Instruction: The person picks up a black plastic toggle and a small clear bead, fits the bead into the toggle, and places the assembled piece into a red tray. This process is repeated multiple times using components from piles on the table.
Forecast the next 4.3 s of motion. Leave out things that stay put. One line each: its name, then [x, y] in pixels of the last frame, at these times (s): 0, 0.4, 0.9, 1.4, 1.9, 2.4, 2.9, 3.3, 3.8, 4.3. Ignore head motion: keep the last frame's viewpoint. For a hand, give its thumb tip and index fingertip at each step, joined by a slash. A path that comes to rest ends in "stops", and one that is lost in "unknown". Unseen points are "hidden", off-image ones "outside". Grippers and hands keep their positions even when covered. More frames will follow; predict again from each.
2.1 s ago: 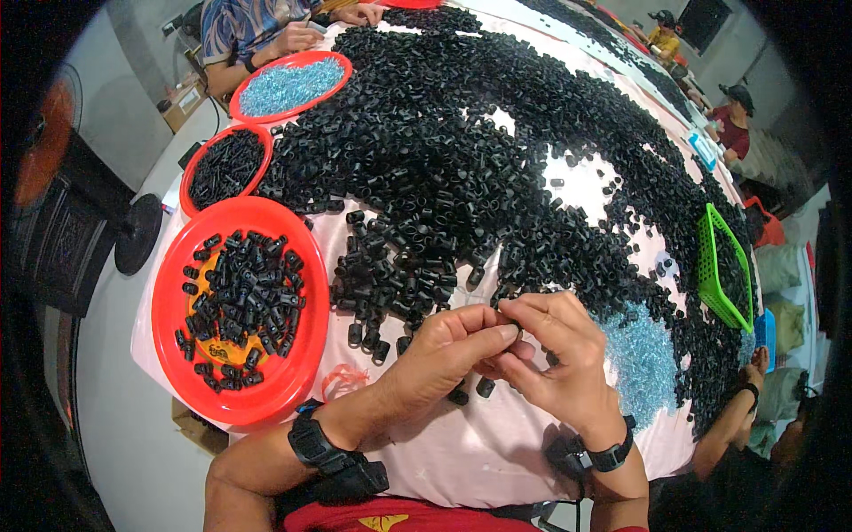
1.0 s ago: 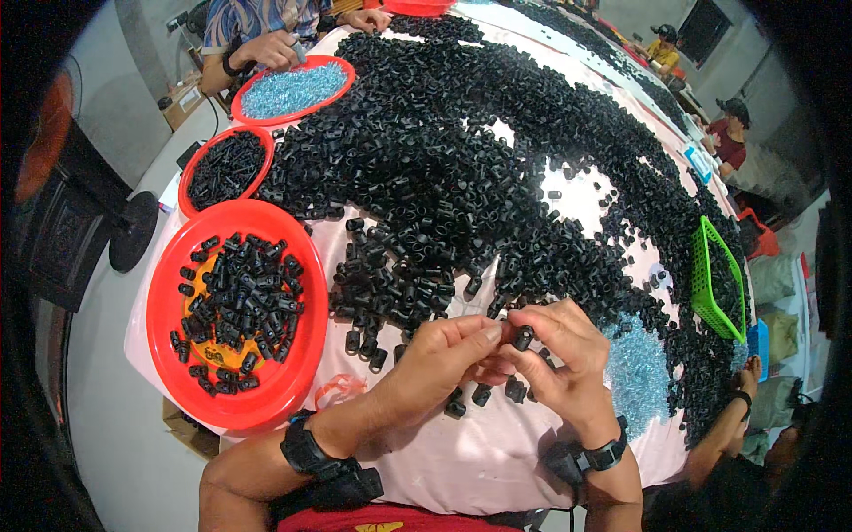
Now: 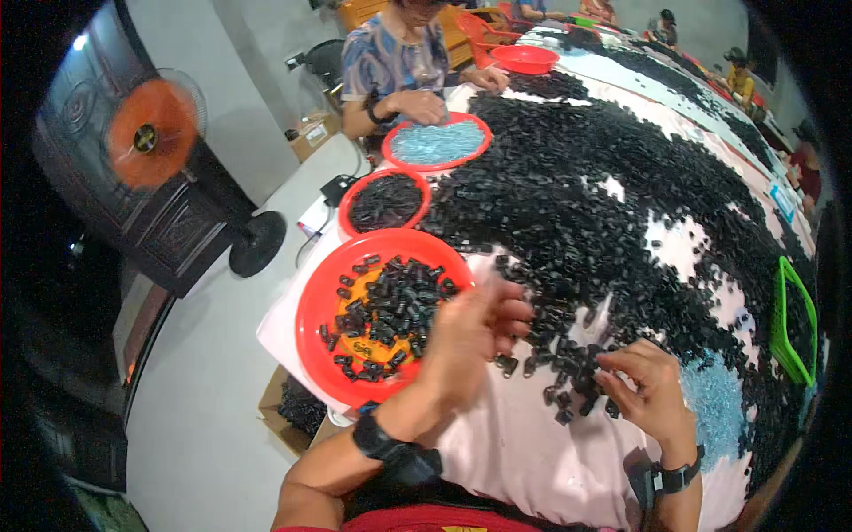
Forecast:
left hand: [482, 274]/[509, 290] [462, 305]/[487, 317] [565, 390]/[568, 374] [561, 391]/[570, 374] [581, 379]/[597, 355] [578, 377]/[586, 363] [580, 383]/[590, 366] [590, 372]/[604, 352] [618, 364]/[607, 362] [609, 350]/[593, 378]
right hand: [601, 375]/[604, 359] [625, 366]/[622, 365] [642, 364]/[636, 356] [647, 361]/[641, 355] [642, 356]/[635, 342] [658, 376]/[659, 368] [656, 367]/[657, 361] [637, 364]/[637, 359] [630, 364]/[631, 363] [641, 360]/[643, 351]

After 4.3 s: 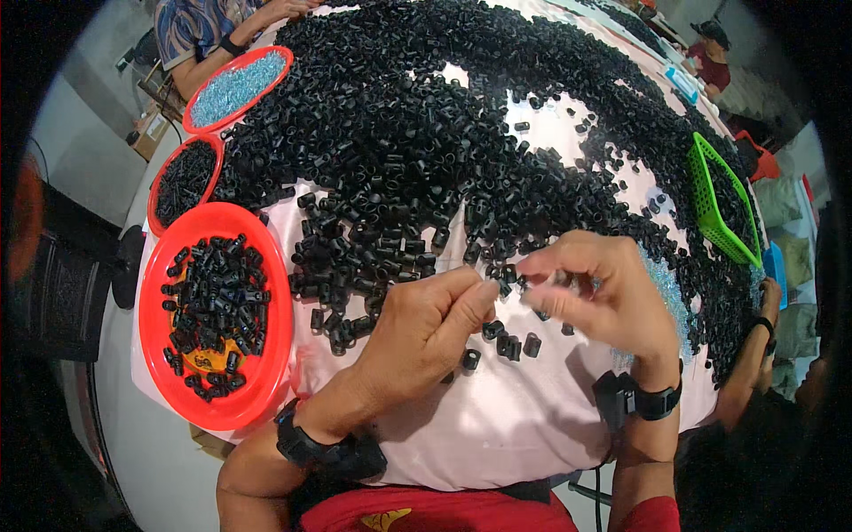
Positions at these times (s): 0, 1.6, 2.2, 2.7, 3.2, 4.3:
black plastic toggle: [491, 282] [501, 305] [505, 299] [504, 296] [481, 281] [492, 292]
left hand: [488, 284]/[477, 322] [498, 318]/[504, 300] [498, 302]/[509, 291] [496, 298]/[509, 288] [480, 283]/[485, 275] [492, 298]/[504, 286]
right hand: [540, 286]/[542, 271] [531, 312]/[517, 297] [524, 305]/[517, 290] [539, 298]/[519, 277] [540, 314]/[547, 292] [524, 293]/[507, 268]

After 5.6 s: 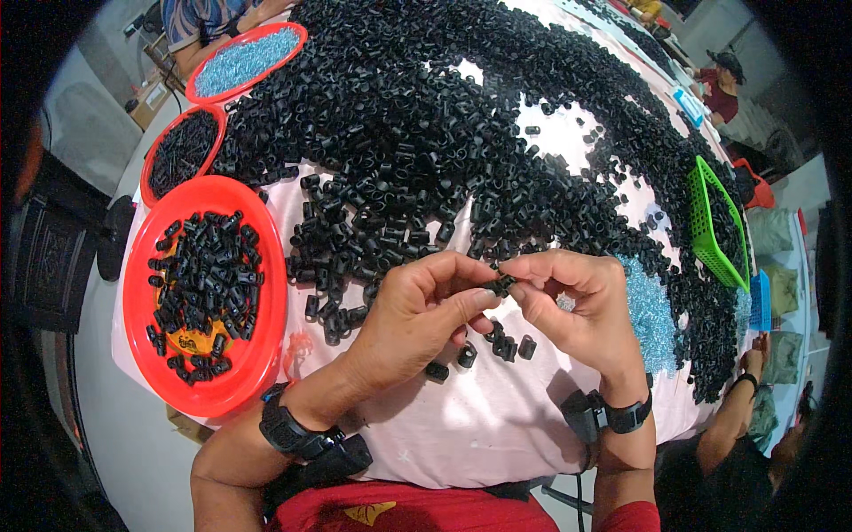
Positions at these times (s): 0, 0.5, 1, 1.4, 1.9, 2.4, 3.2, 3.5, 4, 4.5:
black plastic toggle: [491, 287] [490, 292] [478, 305] [470, 288] [482, 293] [490, 291] [476, 347] hidden hidden hidden
left hand: [491, 295]/[495, 280] [490, 301]/[492, 288] [471, 307]/[471, 305] [463, 287]/[469, 279] [475, 284]/[489, 284] [468, 275]/[493, 297] [462, 343]/[484, 345] [280, 286]/[314, 270] [231, 281]/[265, 253] [499, 260]/[507, 214]
right hand: [520, 289]/[510, 270] [523, 298]/[508, 281] [501, 319]/[505, 306] [482, 309]/[476, 269] [476, 323]/[478, 265] [487, 311]/[496, 266] [474, 376]/[489, 340] [509, 347]/[513, 314] [509, 304]/[502, 273] [550, 288]/[546, 269]

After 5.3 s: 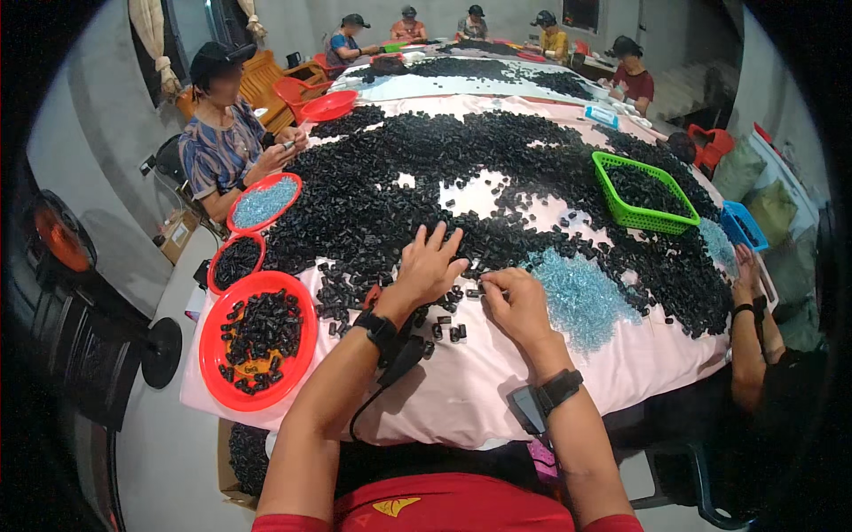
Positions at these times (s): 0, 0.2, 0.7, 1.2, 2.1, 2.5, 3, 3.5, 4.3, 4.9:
bunch of black plastic toggles: [459, 243] [466, 264] [450, 315] [454, 316] [437, 328] stops
left hand: [459, 261]/[456, 232] [471, 283]/[473, 255] [442, 352]/[447, 312] [465, 344]/[467, 298] [435, 280]/[427, 282] [437, 284]/[433, 286] [434, 271]/[434, 265] [347, 259]/[352, 265] [282, 273]/[287, 270] [317, 352]/[318, 335]
right hand: [490, 284]/[486, 280] [491, 284]/[487, 280] [481, 299]/[479, 295] [486, 288]/[479, 280] [487, 292]/[482, 284] [488, 292]/[484, 287] [492, 290]/[487, 284] [493, 291]/[487, 285] [490, 300]/[484, 294] [476, 314]/[465, 308]

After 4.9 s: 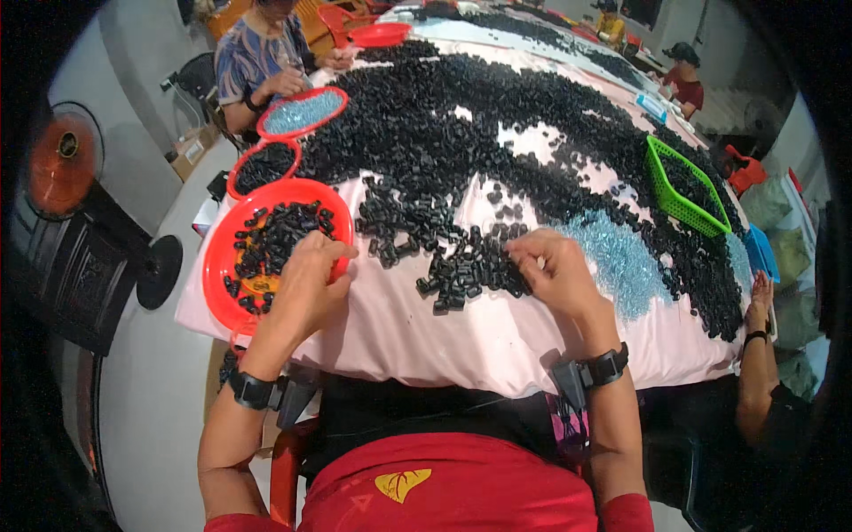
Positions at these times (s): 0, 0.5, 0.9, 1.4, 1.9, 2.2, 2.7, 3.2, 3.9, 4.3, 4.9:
bunch of black plastic toggles: [473, 267] [493, 263] [494, 260] [496, 262] [496, 262] [496, 262] [496, 262] [477, 255] [485, 248] stops
left hand: [345, 273]/[348, 255] [470, 298]/[469, 245] [462, 312]/[470, 268] [470, 303]/[480, 279] [474, 294]/[474, 277] [467, 295]/[463, 282] [475, 296]/[473, 283] [500, 306]/[512, 278] [484, 285]/[493, 271] [480, 270]/[480, 255] [466, 260]/[467, 251]
right hand: [524, 257]/[513, 250] [569, 267]/[567, 260] [550, 260]/[547, 251] [548, 276]/[545, 270] [551, 277]/[550, 266] [548, 277]/[546, 269] [554, 278]/[555, 270] [540, 283]/[536, 273] [543, 269]/[540, 261] [547, 266]/[544, 258] [542, 277]/[539, 261]

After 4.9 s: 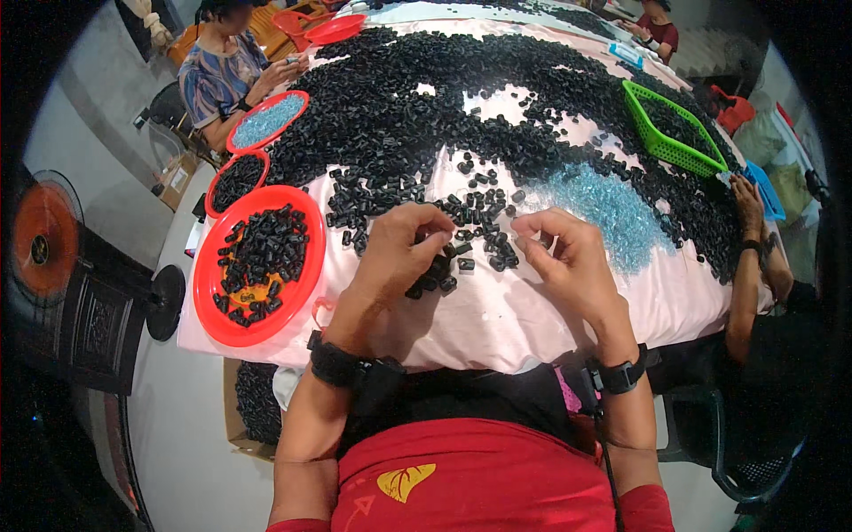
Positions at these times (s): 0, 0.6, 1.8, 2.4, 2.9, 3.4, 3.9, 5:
black plastic toggle: hidden hidden [498, 249] [459, 231] [456, 238] [482, 244] stops
black plastic toggle insert: hidden hidden hidden hidden [483, 243] [486, 224] [497, 235] [494, 244]
left hand: [445, 236]/[445, 227] [458, 253]/[454, 243] [489, 257]/[493, 243] [455, 235]/[464, 228] [452, 241]/[462, 232] [474, 248]/[484, 236] [484, 253]/[490, 248] [481, 259]/[488, 249]
right hand: [527, 242]/[521, 226] [513, 252]/[506, 233] [509, 253]/[497, 233] [521, 251]/[514, 242] [491, 251]/[492, 238] [496, 233]/[486, 215] [503, 250]/[494, 230] [503, 251]/[495, 233]

